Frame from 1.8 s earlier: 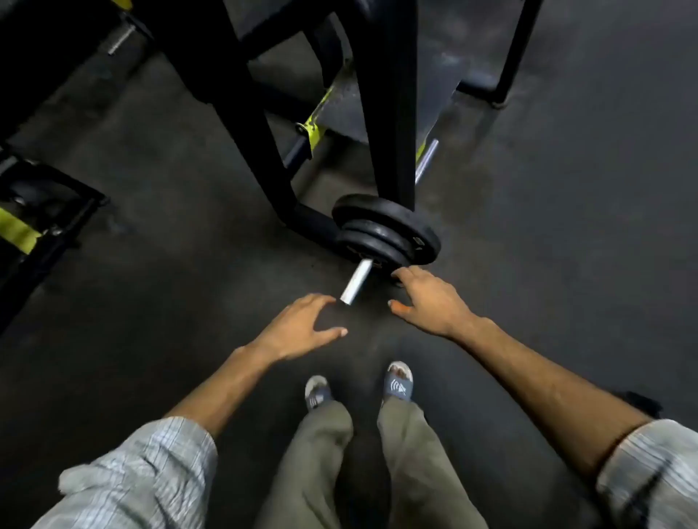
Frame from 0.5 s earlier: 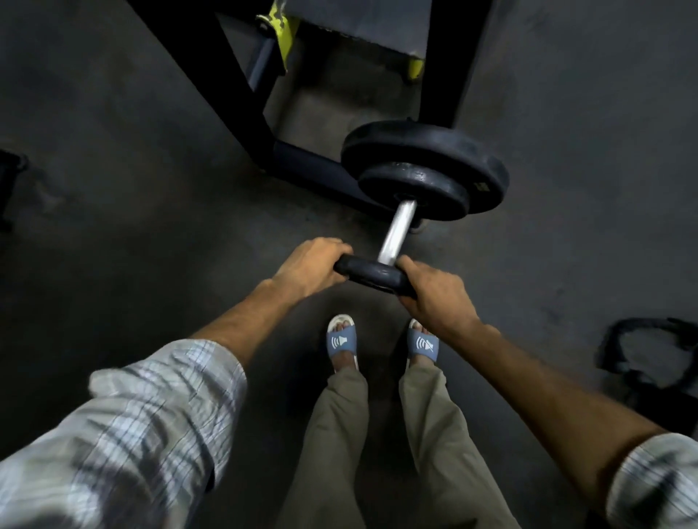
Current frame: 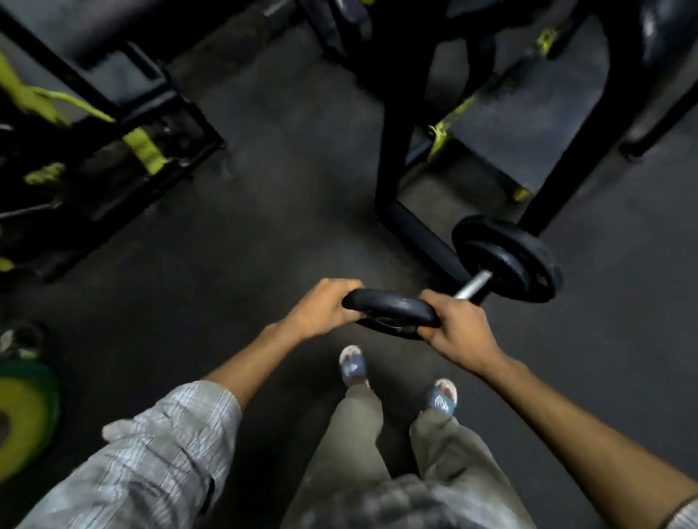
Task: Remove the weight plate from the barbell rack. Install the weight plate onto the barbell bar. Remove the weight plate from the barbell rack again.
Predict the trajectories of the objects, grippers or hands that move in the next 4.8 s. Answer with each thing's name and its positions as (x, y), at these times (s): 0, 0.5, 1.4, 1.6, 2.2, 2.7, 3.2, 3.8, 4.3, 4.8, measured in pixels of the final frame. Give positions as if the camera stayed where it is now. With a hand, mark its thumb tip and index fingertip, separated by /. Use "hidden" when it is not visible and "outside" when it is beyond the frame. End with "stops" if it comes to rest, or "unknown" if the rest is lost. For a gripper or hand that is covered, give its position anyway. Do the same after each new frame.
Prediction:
small black weight plate: (390, 312) (102, 272) outside outside outside outside outside outside stops
left hand: (360, 317)/(359, 305) (65, 276)/(37, 231) outside outside outside outside outside outside outside (423, 265)/(469, 222)
right hand: (420, 330)/(421, 312) (149, 267)/(128, 221) outside outside outside outside outside outside (351, 95)/(442, 29) (458, 301)/(519, 291)

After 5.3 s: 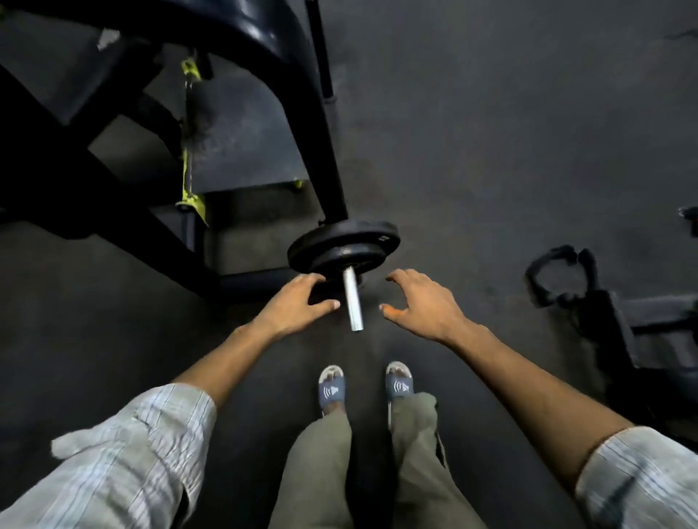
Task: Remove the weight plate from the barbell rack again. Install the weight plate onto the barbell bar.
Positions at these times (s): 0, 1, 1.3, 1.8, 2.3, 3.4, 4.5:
small black weight plate: (347, 260) (348, 283) (353, 310) (347, 387) outside hidden outside
left hand: (337, 303)/(321, 281) (331, 298)/(324, 280) (333, 325)/(330, 308) (325, 419)/(321, 401) outside unknown
right hand: (380, 306)/(389, 280) (370, 295)/(370, 273) (376, 316)/(374, 304) (376, 391)/(365, 373) outside unknown

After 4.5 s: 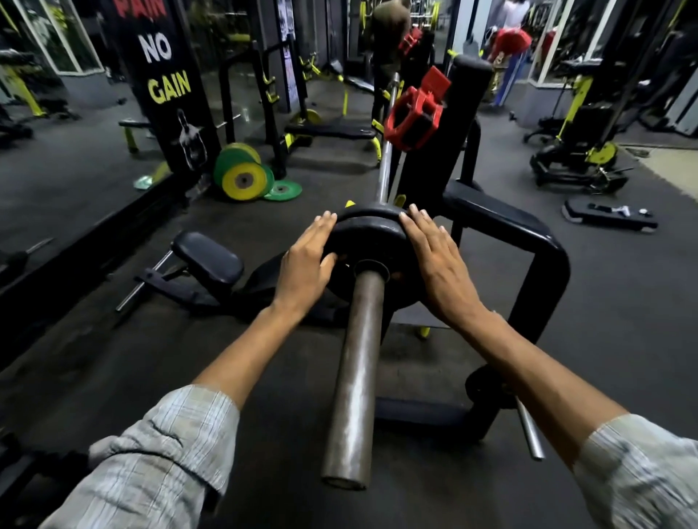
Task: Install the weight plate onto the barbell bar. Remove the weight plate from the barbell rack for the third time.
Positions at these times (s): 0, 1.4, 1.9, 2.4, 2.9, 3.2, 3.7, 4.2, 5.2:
small black weight plate: (371, 260) (421, 279) hidden hidden hidden hidden hidden hidden hidden
left hand: (327, 260)/(330, 216) (695, 399)/(682, 326) outside outside outside (682, 217)/(662, 207) (607, 169)/(591, 167) (543, 145)/(529, 145) (478, 138)/(472, 146)
right hand: (401, 269)/(408, 212) outside outside outside outside outside/(692, 212) (621, 166)/(611, 164) (550, 139)/(539, 139) (472, 134)/(460, 140)

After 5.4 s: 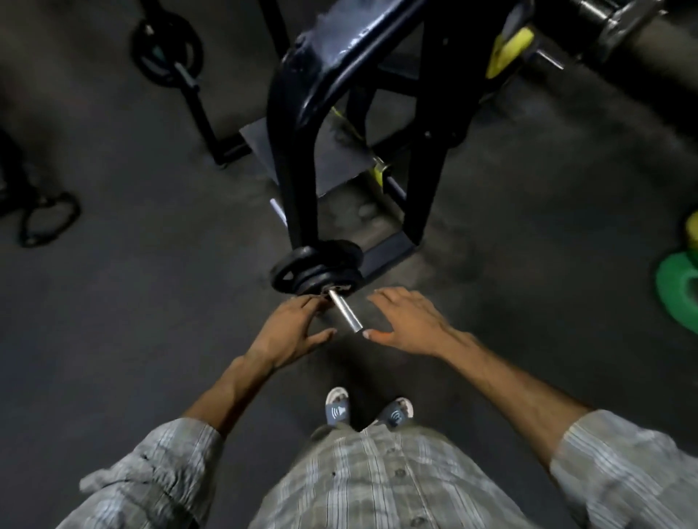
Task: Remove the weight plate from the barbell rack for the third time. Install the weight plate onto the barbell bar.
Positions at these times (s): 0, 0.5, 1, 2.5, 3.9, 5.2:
small black weight plate: (328, 284) (328, 284) (326, 288) (491, 326) outside outside
left hand: (333, 333)/(327, 304) (342, 325)/(322, 307) (332, 302)/(302, 281) (478, 338)/(469, 317) outside (692, 138)/outside
right hand: (363, 331)/(370, 294) (365, 312)/(359, 288) (352, 291)/(346, 267) (535, 331)/(521, 294) outside outside

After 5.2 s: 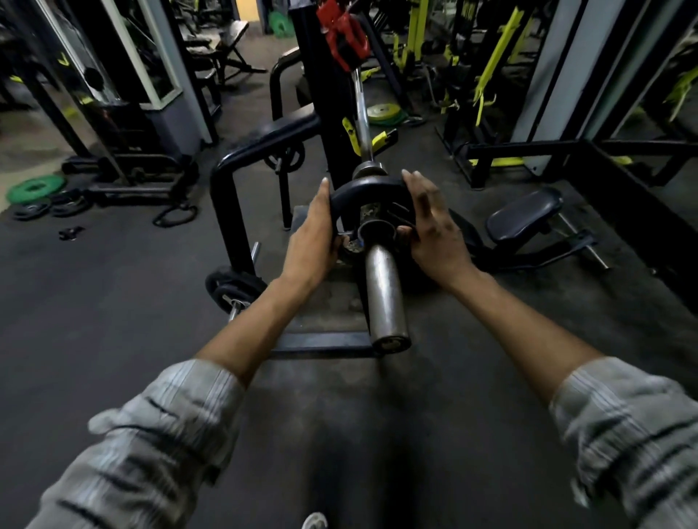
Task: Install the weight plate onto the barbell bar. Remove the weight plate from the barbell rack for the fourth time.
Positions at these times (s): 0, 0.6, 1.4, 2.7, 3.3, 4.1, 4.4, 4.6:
small black weight plate: (373, 221) (369, 184) stops
small black weight plate: (236, 297) (236, 297) (236, 297) (236, 297) (236, 297) (237, 298) (237, 309) (231, 322)
left hand: (334, 239)/(325, 179) (341, 197)/(326, 147) (309, 212)/(285, 176) (159, 353)/(162, 340) (200, 307)/(203, 287) (212, 309)/(213, 296) (215, 315)/(216, 307) (207, 328)/(209, 320)
right hand: (407, 230)/(411, 172) (398, 191)/(394, 139) (334, 197)/(340, 158) (182, 342)/(198, 325) (221, 310)/(238, 291) (247, 306)/(252, 289) (249, 312)/(253, 301) (244, 324)/(248, 314)

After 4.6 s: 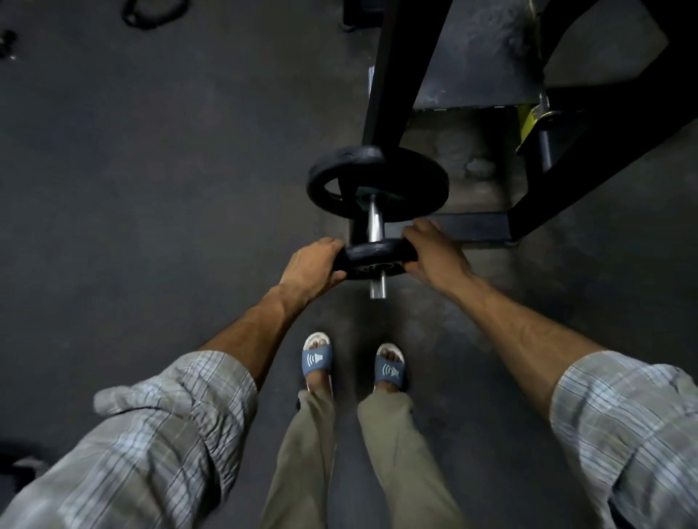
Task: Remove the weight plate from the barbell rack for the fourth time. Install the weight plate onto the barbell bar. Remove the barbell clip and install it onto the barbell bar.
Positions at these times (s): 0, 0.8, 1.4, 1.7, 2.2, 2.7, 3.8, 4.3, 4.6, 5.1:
small black weight plate: (375, 259) outside hidden hidden hidden hidden hidden hidden hidden hidden
left hand: (342, 277)/(338, 258) outside unknown
right hand: (407, 267)/(408, 246) outside unknown

